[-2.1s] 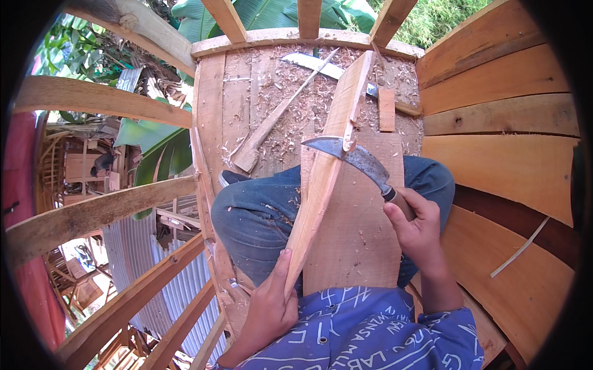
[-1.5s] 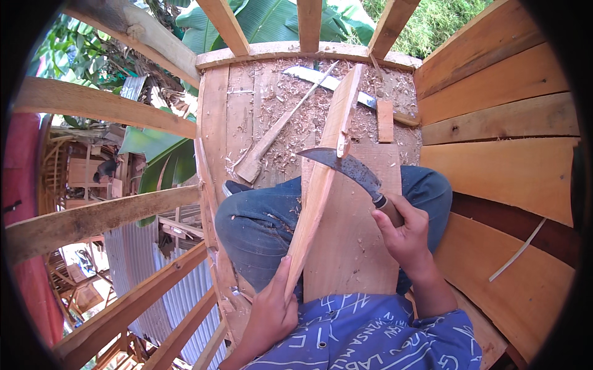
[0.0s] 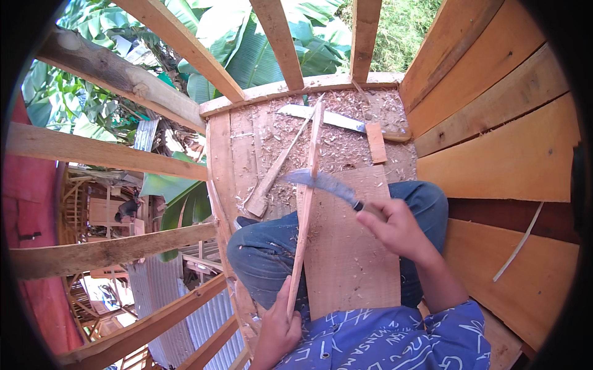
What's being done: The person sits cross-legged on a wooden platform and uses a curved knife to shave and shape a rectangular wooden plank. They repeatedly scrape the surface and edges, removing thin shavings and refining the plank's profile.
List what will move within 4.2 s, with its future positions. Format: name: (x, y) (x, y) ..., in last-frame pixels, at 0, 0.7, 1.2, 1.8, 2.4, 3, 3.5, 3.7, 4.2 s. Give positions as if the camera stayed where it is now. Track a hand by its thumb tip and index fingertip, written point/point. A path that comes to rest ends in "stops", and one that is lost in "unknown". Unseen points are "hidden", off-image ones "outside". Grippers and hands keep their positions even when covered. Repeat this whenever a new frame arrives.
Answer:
curved knife: (341, 191) (346, 185) (331, 222) (353, 222) (342, 227) (359, 240) (368, 229) (372, 215) (380, 219)
notched wooden plank: (308, 192) (308, 196) (312, 200) (322, 207) (294, 232) (316, 243) (320, 237) stops
left hand: (293, 316)/(289, 280) (297, 314)/(288, 278) (303, 313)/(292, 278) (314, 312)/(301, 276) (278, 328)/(280, 296) (300, 330)/(310, 299) stops
right hand: (359, 215)/(365, 222) (362, 217)/(365, 219) (352, 249)/(357, 250) (374, 249)/(373, 240) (357, 245)/(375, 243) (367, 252)/(391, 253) (369, 236)/(403, 231) (373, 220)/(407, 218) (381, 232)/(404, 235)

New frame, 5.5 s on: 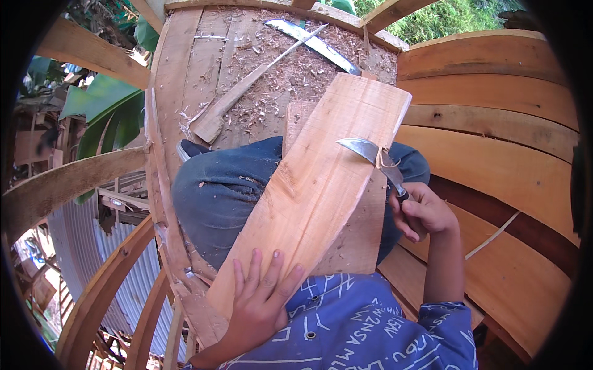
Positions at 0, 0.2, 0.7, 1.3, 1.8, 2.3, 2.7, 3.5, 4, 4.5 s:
curved knife: (384, 163) (389, 156) (391, 164) (352, 167) (287, 179) (276, 117) (275, 109) (277, 132) (271, 136) (267, 193)
notched wooden plank: (317, 183) (318, 183) (318, 183) (286, 156) (263, 140) (240, 144) (244, 141) (249, 144) (243, 140) (243, 140)
left hand: (280, 297)/(300, 267) (279, 299)/(300, 268) (273, 305)/(293, 270) (227, 300)/(228, 264) (216, 284)/(209, 263) (228, 281)/(210, 257) (231, 278)/(213, 258) (234, 281)/(220, 263) (229, 280)/(213, 263) (232, 283)/(217, 266)
right hand: (402, 202)/(398, 212) (392, 193)/(393, 201) (401, 199)/(398, 214) (357, 195)/(359, 198) (302, 197)/(323, 193) (278, 133)/(315, 132) (277, 123)/(315, 125) (298, 155)/(302, 158) (299, 173)/(300, 168) (311, 197)/(311, 208)

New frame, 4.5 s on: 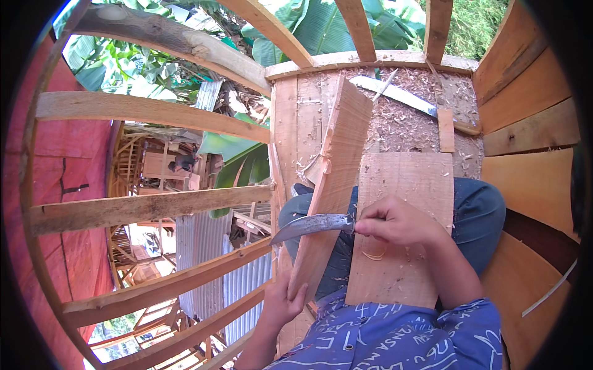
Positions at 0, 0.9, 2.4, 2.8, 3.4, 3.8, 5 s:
curved knife: (328, 222) (331, 202) (454, 104) (350, 174) (350, 193) (436, 107) (377, 202)
notched wooden plank: (333, 185) (332, 186) (331, 184) (335, 185) (340, 184) (340, 184) (359, 189)
left hand: (306, 287)/(299, 272) (304, 285)/(298, 270) (302, 286)/(296, 271) (305, 284)/(299, 271) (306, 285)/(301, 273) (307, 286)/(301, 271) (320, 289)/(317, 269)
right hand: (355, 227)/(366, 238) (353, 223)/(381, 234) (450, 133)/(448, 163) (369, 196)/(396, 210) (376, 209)/(403, 216) (430, 142)/(430, 167) (383, 214)/(411, 215)

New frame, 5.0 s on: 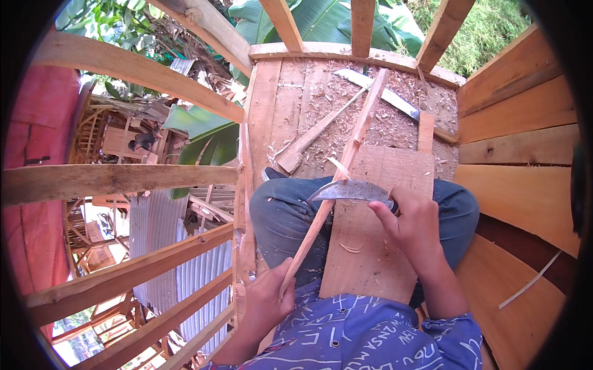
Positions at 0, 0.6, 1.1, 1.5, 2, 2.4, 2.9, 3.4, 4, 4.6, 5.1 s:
curved knife: (361, 191) (374, 148) (371, 163) (342, 210) (370, 162) (435, 140) (360, 178) (337, 213) (343, 204) (379, 167) (367, 185)
left hand: (292, 281)/(290, 259) (296, 282)/(293, 257) (292, 281)/(290, 259) (290, 279)/(289, 258) (291, 279)/(290, 258) (289, 278)/(287, 258) (288, 278)/(285, 258) (292, 278)/(290, 260) (302, 282)/(297, 256) (306, 287)/(304, 258) (306, 287)/(307, 256)
right hand: (368, 204)/(394, 208) (373, 158)/(406, 172) (390, 207)/(390, 207) (371, 234)/(368, 234) (385, 205)/(381, 203) (431, 188)/(425, 190) (372, 223)/(368, 219) (351, 227)/(367, 229) (346, 212)/(383, 209) (378, 183)/(399, 200) (373, 185)/(389, 194)

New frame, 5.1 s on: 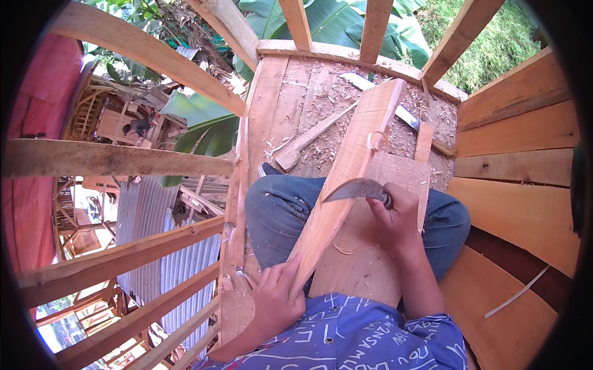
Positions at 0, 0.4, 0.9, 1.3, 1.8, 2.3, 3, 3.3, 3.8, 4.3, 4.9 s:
curved knife: (364, 188) (376, 215) (379, 218) (390, 196) (417, 179) (406, 161) (401, 172) (404, 178) (372, 206) (380, 184) (391, 168)
notched wooden plank: (345, 181) (346, 184) (346, 190) (343, 193) (353, 193) (349, 192) (348, 189) (347, 188) stops
left hand: (296, 285)/(299, 254) (301, 289)/(302, 253) (315, 292)/(311, 251) (323, 292)/(316, 249) (318, 296)/(313, 252) (320, 296)/(314, 251) (315, 297)/(309, 249) (311, 296)/(306, 250) stops
right hand: (370, 188)/(385, 198) (373, 226)/(394, 227) (379, 228)/(417, 235) (384, 205)/(419, 206) (408, 194)/(422, 212) (409, 169)/(432, 187) (413, 213)/(407, 205) (409, 222)/(405, 218) (383, 222)/(392, 225) (381, 190)/(406, 205) (393, 183)/(414, 206)

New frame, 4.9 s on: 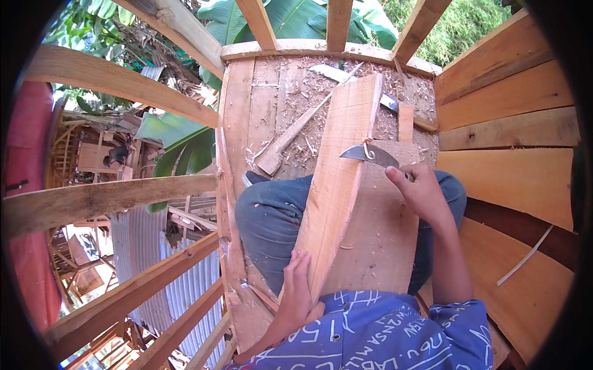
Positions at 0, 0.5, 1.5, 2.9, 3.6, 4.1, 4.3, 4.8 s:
curved knife: (380, 157) (394, 155) (438, 150) (394, 207) (357, 233) (366, 219) (374, 207) (382, 213)
notched wooden plank: (335, 183) (334, 183) (335, 184) (340, 204) (325, 200) (323, 200) (325, 202) (330, 203)
left hand: (319, 300)/(305, 254) (314, 302)/(304, 255) (312, 303)/(305, 255) (328, 297)/(318, 253) (325, 295)/(310, 247) (332, 292)/(311, 245) stops
right hand: (384, 173)/(409, 191) (396, 201)/(397, 193) (427, 195)/(424, 197) (384, 231)/(386, 242) (357, 244)/(388, 236) (358, 231)/(397, 215) (365, 221)/(404, 204) (381, 229)/(406, 220)

